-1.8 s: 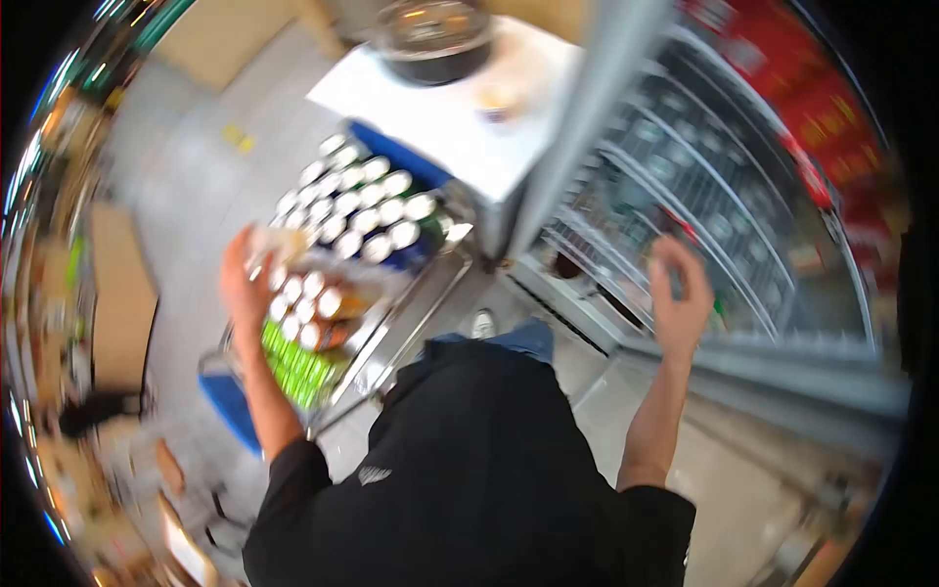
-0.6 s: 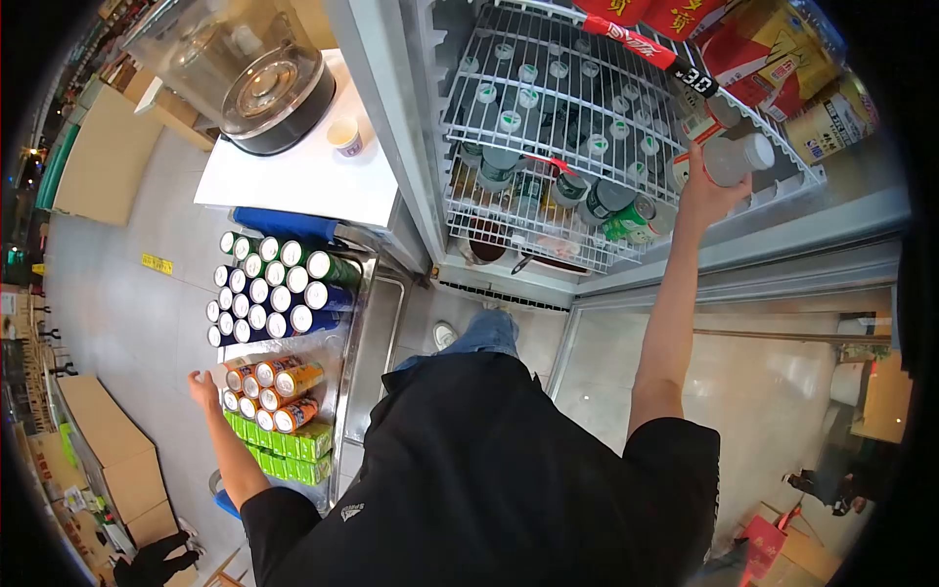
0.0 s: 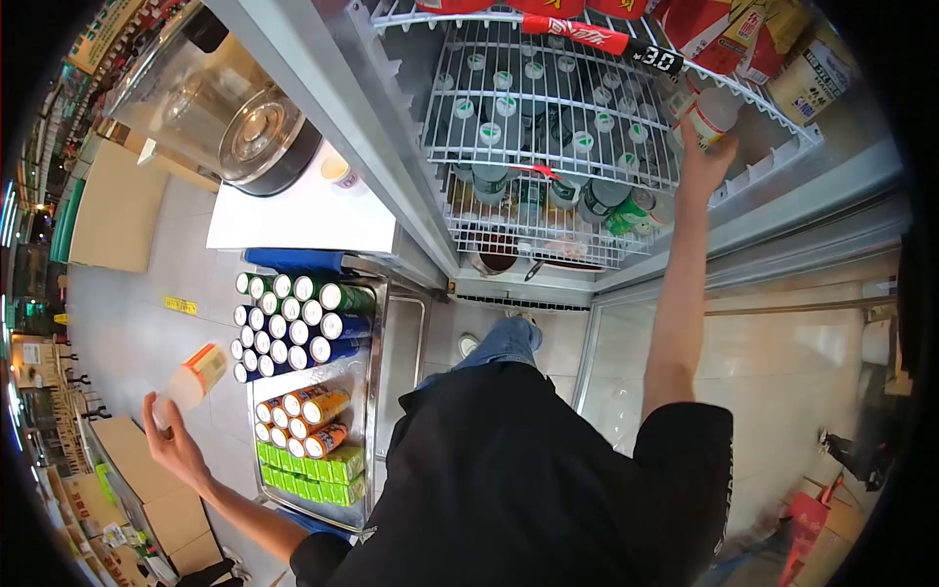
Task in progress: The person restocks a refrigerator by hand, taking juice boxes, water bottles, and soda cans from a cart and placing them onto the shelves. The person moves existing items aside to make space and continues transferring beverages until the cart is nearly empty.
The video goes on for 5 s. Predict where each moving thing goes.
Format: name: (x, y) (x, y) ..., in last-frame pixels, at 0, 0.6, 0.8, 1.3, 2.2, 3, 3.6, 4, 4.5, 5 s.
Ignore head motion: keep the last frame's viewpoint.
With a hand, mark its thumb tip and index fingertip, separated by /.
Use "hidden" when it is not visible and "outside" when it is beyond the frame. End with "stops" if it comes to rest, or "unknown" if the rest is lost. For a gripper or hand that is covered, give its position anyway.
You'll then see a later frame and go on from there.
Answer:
clear bottle with white and red label: (195, 376) (630, 178) (717, 165) (735, 134) (743, 134) (729, 149) stops
blue Pepsi can: (330, 349) (330, 349) (330, 349) (330, 349) (302, 360) (306, 341) (510, 231) (665, 105) (659, 108) (661, 81)
blue Pepsi can: (302, 357) (302, 357) (302, 357) (302, 357) (302, 357) (302, 357) (302, 357) (327, 350) (322, 347) (316, 349)
left hand: (167, 405)/(155, 394) (616, 231)/(626, 151) (528, 310)/(538, 256) (392, 339)/(387, 330) (345, 338)/(312, 329) (331, 336)/(299, 327) (380, 334)/(342, 292) (334, 352)/(303, 342) (335, 350)/(303, 339) (325, 356)/(315, 336)
right hand: (686, 117)/(721, 118) (598, 206)/(651, 157) (671, 162)/(735, 172) (690, 137)/(725, 138) (696, 152)/(747, 155) (698, 189)/(730, 181) (494, 261)/(521, 196) (628, 106)/(687, 100) (644, 128)/(696, 127) (617, 118)/(632, 104)

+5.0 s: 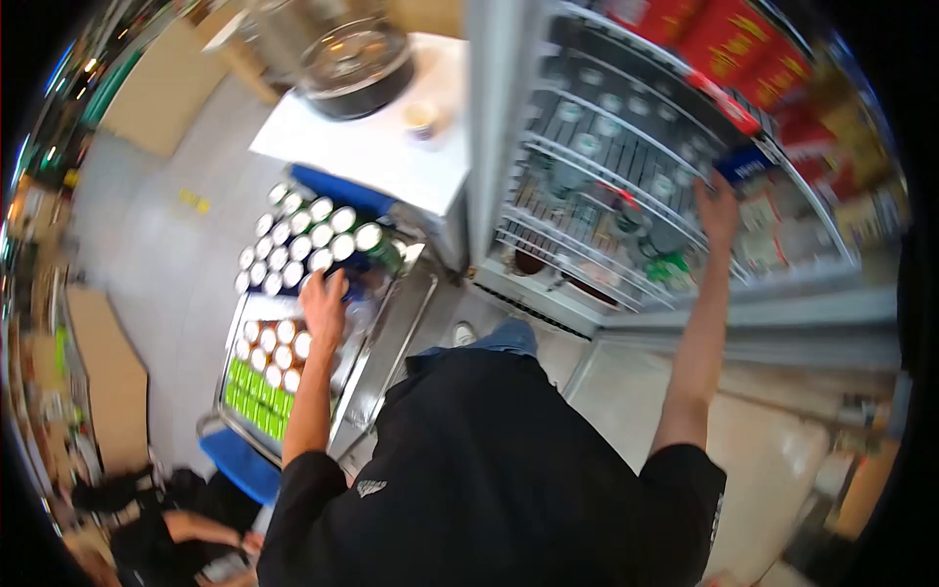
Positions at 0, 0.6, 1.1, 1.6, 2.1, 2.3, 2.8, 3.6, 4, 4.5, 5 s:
blue Pepsi can: (337, 283) (435, 283) (733, 198) (745, 188) (750, 165) (745, 153) (741, 156) (741, 156) hidden hidden hidden
blue Pepsi can: (323, 263) (323, 263) (337, 264) (335, 265) (359, 269) (378, 271) (520, 266) (743, 189) (746, 179) (740, 163) (751, 174)
blue Pepsi can: (316, 288) (316, 288) (316, 288) (316, 288) (316, 288) (316, 288) (316, 288) (316, 288) (327, 289) (340, 272) (726, 204)
left hand: (340, 293)/(339, 270) (460, 312)/(439, 242) (357, 259)/(334, 236) (349, 264)/(319, 250) (364, 276)/(331, 255) (383, 285)/(350, 254) (535, 301)/(510, 221) (338, 290)/(309, 269) (333, 292)/(310, 274) (343, 276)/(311, 250) (717, 228)/(747, 178)
right hand: (696, 178)/(712, 171) (467, 307)/(469, 242) (708, 185)/(755, 200) (722, 195)/(755, 201) (714, 172)/(729, 164) (712, 163)/(727, 155) (528, 300)/(535, 235) (719, 188)/(760, 195) (693, 190)/(715, 182) (693, 177)/(710, 173) (732, 224)/(739, 220)

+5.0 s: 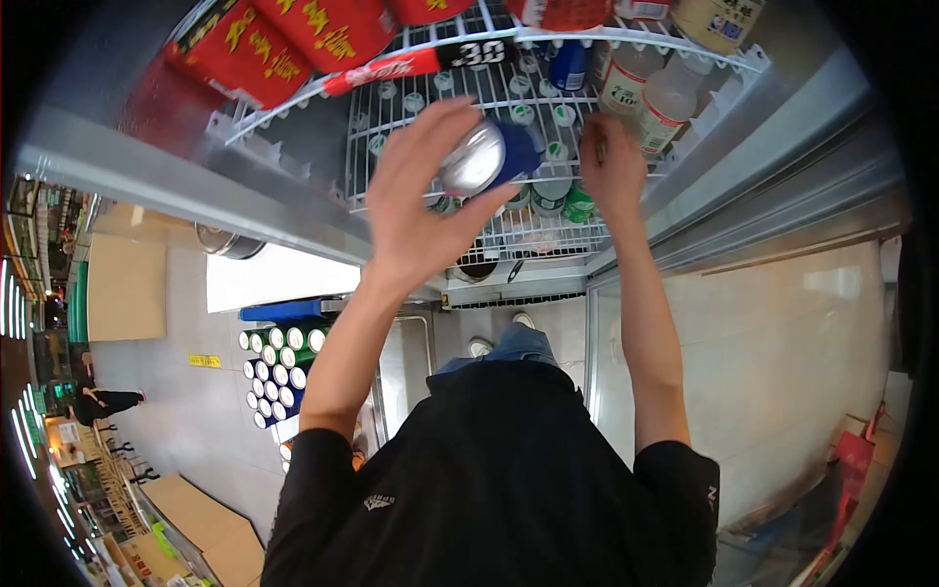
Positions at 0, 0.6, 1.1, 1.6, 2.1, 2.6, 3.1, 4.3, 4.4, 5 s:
blue Pepsi can: (490, 157) (594, 108) (593, 91) (592, 76) (591, 62) (591, 62) (591, 62) (591, 62) (591, 62) hidden
blue Pepsi can: hidden hidden hidden hidden hidden (300, 375) (310, 376) (533, 225) (590, 156) (589, 71)
left hand: (502, 188)/(473, 116) (596, 101)/(601, 41) unknown
right hand: (588, 131)/(592, 120) (596, 161)/(600, 149) unknown

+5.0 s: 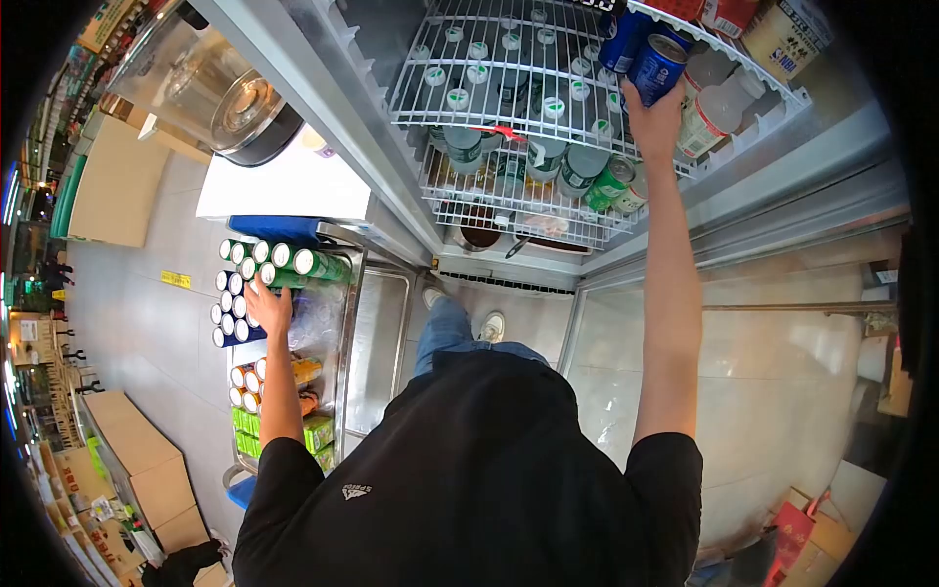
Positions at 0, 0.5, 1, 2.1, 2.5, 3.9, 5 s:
blue Pepsi can: hidden hidden hidden (271, 318) (268, 319) (659, 76) (655, 71)
blue Pepsi can: hidden hidden hidden hidden hidden (268, 296) (488, 136)
left hand: (283, 287)/(256, 271) (278, 314)/(253, 292) (274, 331)/(252, 313) (273, 320)/(248, 314) (274, 320)/(246, 311) (268, 297)/(245, 296) (497, 152)/(455, 92)
right hand: (625, 82)/(669, 75) (614, 103)/(632, 84) (604, 78)/(620, 58) (568, 34)/(582, 16) (535, 150)/(530, 126) (626, 77)/(695, 77) (651, 135)/(650, 138)

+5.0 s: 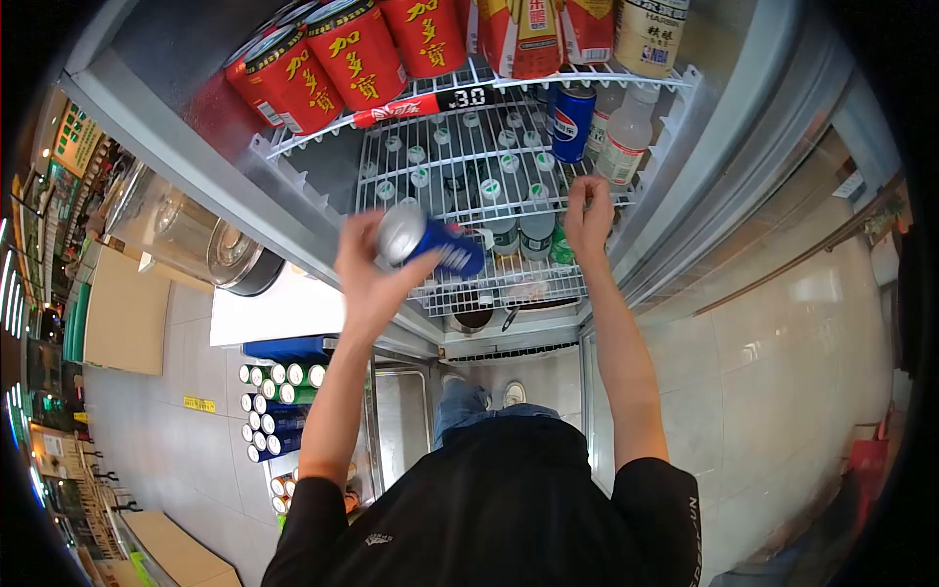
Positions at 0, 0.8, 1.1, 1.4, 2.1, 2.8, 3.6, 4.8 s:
blue Pepsi can: (430, 242) (586, 141) stops
blue Pepsi can: (283, 442) (283, 442) (283, 442) (283, 442) (288, 438) (298, 368) (510, 104) (543, 113)
left hand: (434, 258)/(390, 217) (540, 232)/(524, 199) (402, 348)/(401, 344) (318, 406)/(313, 404) (287, 434)/(258, 438) (301, 374)/(262, 362) (519, 88)/(487, 58) (535, 67)/(554, 81)
right hand: (574, 183)/(576, 186) (557, 185)/(563, 171) (554, 185)/(560, 167) (549, 180)/(557, 165) (546, 186)/(555, 181) (544, 187)/(554, 191) stops

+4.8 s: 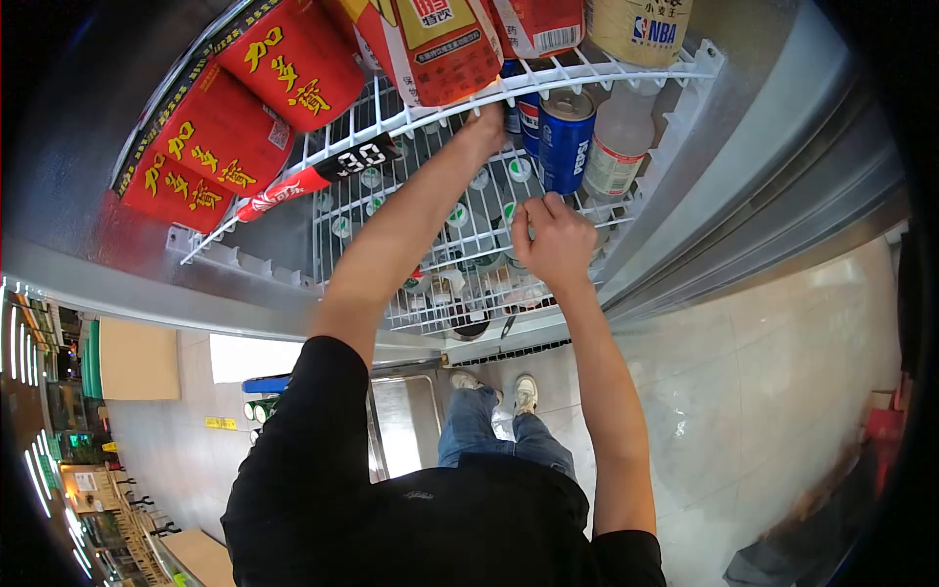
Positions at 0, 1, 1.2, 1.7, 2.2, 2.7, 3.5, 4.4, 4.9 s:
blue Pepsi can: (290, 453) (290, 453) (290, 453) (285, 455) (292, 458) (339, 417) (472, 146) (456, 102) (456, 102)
blue Pepsi can: hidden hidden hidden hidden hidden (273, 441) (273, 441) (285, 446) (263, 466)
left hand: (489, 57)/(519, 67) (393, 354)/(421, 340) (357, 410)/(370, 409) (294, 456)/(269, 461) (292, 456)/(274, 464) (355, 439)/(291, 412) (282, 450)/(265, 446) (283, 447)/(266, 433) (263, 474)/(241, 461)
right hand: (524, 211)/(532, 221) (523, 220)/(528, 220) (520, 221)/(527, 214) (510, 227)/(525, 217) (522, 232)/(530, 218) (358, 431)/(314, 390) (437, 158)/(479, 106) (422, 198)/(446, 160) (428, 210)/(440, 175)

